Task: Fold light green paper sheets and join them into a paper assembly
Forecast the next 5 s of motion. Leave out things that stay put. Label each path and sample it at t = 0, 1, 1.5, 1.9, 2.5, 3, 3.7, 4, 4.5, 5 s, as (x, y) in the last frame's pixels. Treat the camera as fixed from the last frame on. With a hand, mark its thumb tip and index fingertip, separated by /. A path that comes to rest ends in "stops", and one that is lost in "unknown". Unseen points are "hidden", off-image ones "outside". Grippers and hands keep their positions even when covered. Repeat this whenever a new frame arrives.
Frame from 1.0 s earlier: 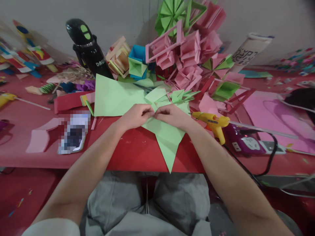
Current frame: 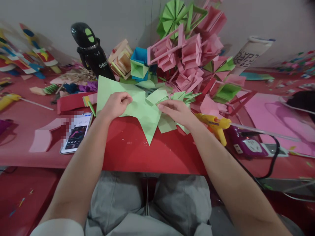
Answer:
creased light green paper sheet: (145, 115) (152, 120) (151, 112) (154, 114) (159, 133) (135, 109) (150, 122) (150, 120) (149, 110) (149, 101)
left hand: (131, 100)/(129, 104) (142, 107)/(142, 108) (131, 104)/(130, 105) (139, 97)/(137, 101) (156, 110)/(152, 114) (128, 94)/(125, 97) (148, 108)/(150, 110) (143, 107)/(145, 108) (130, 103)/(129, 103) (143, 102)/(144, 86)
right hand: (160, 108)/(159, 110) (159, 110)/(156, 115) (165, 107)/(162, 111) (164, 105)/(163, 109) (158, 115)/(157, 118) (163, 111)/(164, 114) (157, 112)/(153, 115) (158, 111)/(154, 115) (164, 105)/(163, 109) (161, 100)/(163, 100)

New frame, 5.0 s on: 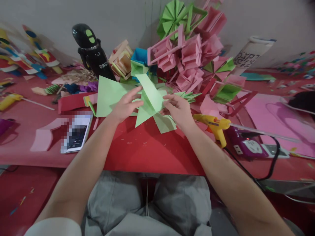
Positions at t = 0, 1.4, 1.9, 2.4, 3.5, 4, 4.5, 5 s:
creased light green paper sheet: (149, 101) (151, 124) stops
left hand: (143, 102)/(144, 86) (147, 119)/(152, 112) (147, 117)/(153, 108) stops
right hand: (161, 100)/(163, 100) (162, 112)/(162, 105) (162, 111)/(163, 104) (163, 113)/(162, 107) (164, 113)/(161, 110) (163, 110)/(162, 107) (164, 112)/(161, 108) (158, 109)/(164, 106)

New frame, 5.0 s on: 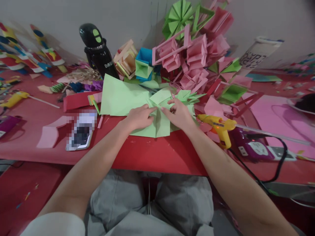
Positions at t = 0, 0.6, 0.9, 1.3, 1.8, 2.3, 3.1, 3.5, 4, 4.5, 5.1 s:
creased light green paper sheet: (155, 123) (156, 120) (156, 116) (155, 115) (155, 119) stops
left hand: (152, 116)/(156, 107) (153, 114)/(156, 107) (153, 109)/(152, 103) (150, 107)/(152, 103) (152, 113)/(156, 109) (153, 113)/(157, 108) (152, 113)/(157, 108) (152, 114)/(157, 108) (152, 114)/(156, 108) (152, 114)/(156, 109) (154, 115)/(156, 108)
right hand: (162, 108)/(168, 105) (167, 110)/(169, 103) (167, 107)/(168, 102) (167, 106)/(170, 103) (167, 109)/(169, 106) (167, 111)/(168, 108) (165, 114)/(167, 111) (164, 113)/(169, 111) (164, 114)/(169, 113) (166, 120)/(170, 118) (164, 123)/(171, 120)

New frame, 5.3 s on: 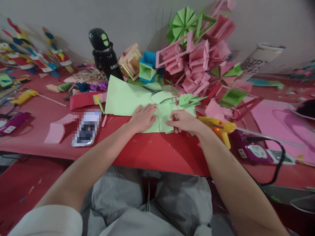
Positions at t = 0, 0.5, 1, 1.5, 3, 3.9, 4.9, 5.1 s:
creased light green paper sheet: (158, 120) (158, 120) (159, 120) (160, 119) (158, 117) (165, 106) (167, 112) (167, 114)
right hand: (166, 124)/(172, 121) (165, 125)/(171, 121) (162, 126)/(173, 122) (168, 126)/(176, 120) (159, 116)/(162, 108) (173, 101)/(177, 97) (177, 103)/(175, 101) (178, 102)/(175, 102)

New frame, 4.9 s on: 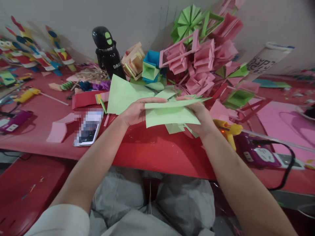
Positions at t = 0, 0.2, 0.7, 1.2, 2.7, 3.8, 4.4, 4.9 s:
creased light green paper sheet: (171, 113) (171, 115) (167, 127) (165, 111) (167, 112) (166, 112) (163, 109) (163, 108)
left hand: (157, 107)/(162, 103) (153, 101)/(160, 107) (165, 123)/(164, 115) (165, 117)/(165, 103) (166, 102)/(163, 107) (161, 98)/(151, 109) (154, 93)/(162, 101) (160, 104)/(157, 103)
right hand: (181, 103)/(179, 101) (183, 102)/(180, 103) (171, 114)/(172, 112) (169, 106)/(168, 109) (167, 108)/(168, 114) (166, 109)/(167, 114) (171, 108)/(172, 111) (171, 107)/(173, 110)

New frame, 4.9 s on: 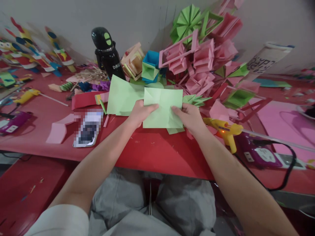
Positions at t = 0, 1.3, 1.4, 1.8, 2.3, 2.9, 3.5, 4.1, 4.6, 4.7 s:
creased light green paper sheet: (163, 108) (160, 98) (160, 98) (159, 104) (157, 103) (154, 103) (160, 111) (167, 114) (168, 117) (169, 117)
right hand: (171, 107)/(172, 110) (173, 106)/(177, 110) (175, 106)/(175, 106) (167, 111)/(160, 105) (160, 119)/(156, 108) (157, 125)/(154, 112) (169, 106)/(169, 102) (169, 106)/(172, 109) (169, 105)/(168, 108) (169, 105)/(168, 109)

